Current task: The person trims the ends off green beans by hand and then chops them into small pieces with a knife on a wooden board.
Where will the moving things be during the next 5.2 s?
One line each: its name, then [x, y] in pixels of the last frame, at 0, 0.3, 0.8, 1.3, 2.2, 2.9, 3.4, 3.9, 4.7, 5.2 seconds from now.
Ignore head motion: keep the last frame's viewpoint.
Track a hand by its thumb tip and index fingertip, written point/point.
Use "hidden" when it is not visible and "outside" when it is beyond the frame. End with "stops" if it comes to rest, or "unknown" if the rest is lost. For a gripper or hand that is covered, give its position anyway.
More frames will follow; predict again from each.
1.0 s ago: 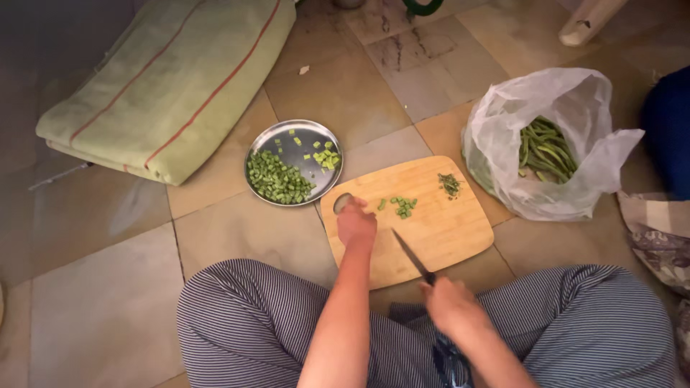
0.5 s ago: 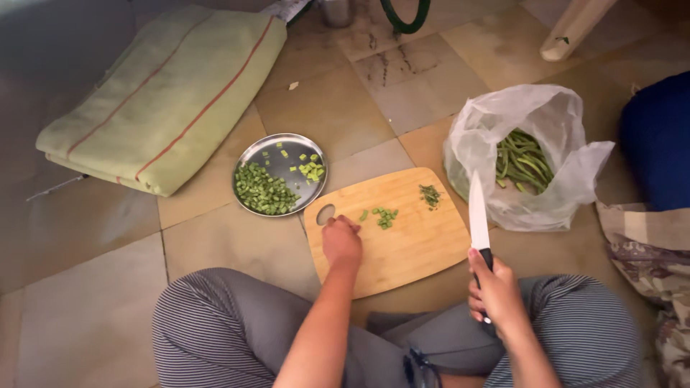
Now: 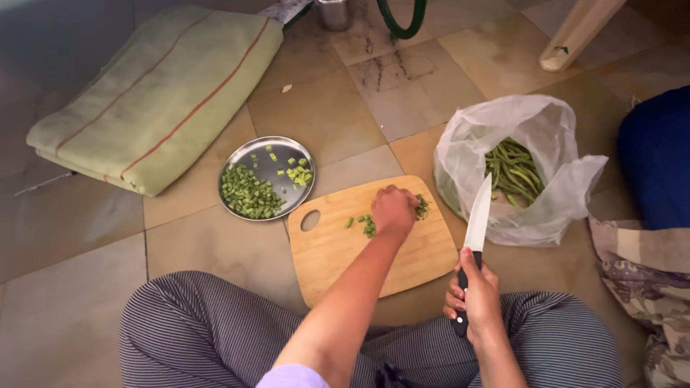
black-handled knife: [473, 244] [430, 251] [383, 260] [373, 263] [365, 263] [362, 248] [365, 259] [428, 257] stops
left hand: [411, 204]/[413, 204] [351, 207]/[352, 203] [350, 230]/[349, 226] [349, 236]/[347, 227] [342, 231]/[345, 225] [341, 226]/[345, 223] [345, 232]/[341, 220] [369, 238]/[356, 211] [364, 233]/[366, 218] [367, 223]/[361, 218]
right hand: [469, 250]/[461, 270] [434, 261]/[429, 280] [389, 279]/[400, 284] [378, 280]/[391, 287] [366, 284]/[381, 291] [364, 267]/[377, 271] [366, 277]/[380, 281] [435, 273]/[438, 294] [429, 266]/[432, 285] [430, 268]/[433, 286]

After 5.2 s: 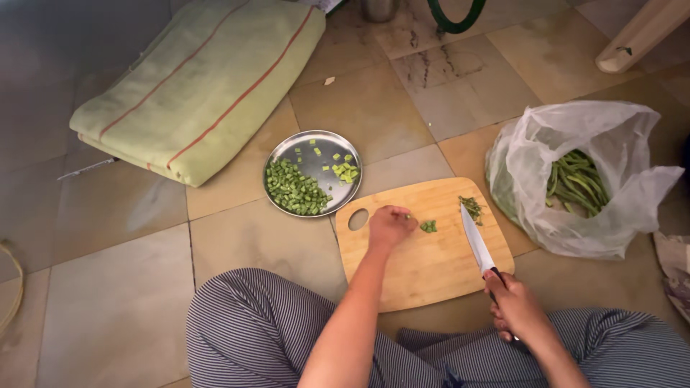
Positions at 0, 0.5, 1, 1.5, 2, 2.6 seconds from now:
handful of chopped green beans: [408, 218] [411, 211] [386, 216] hidden hidden hidden
left hand: [413, 223]/[405, 217] [402, 201]/[408, 208] [389, 200]/[393, 203] [267, 164]/[271, 158] [267, 163]/[274, 160] [404, 220]/[400, 212]

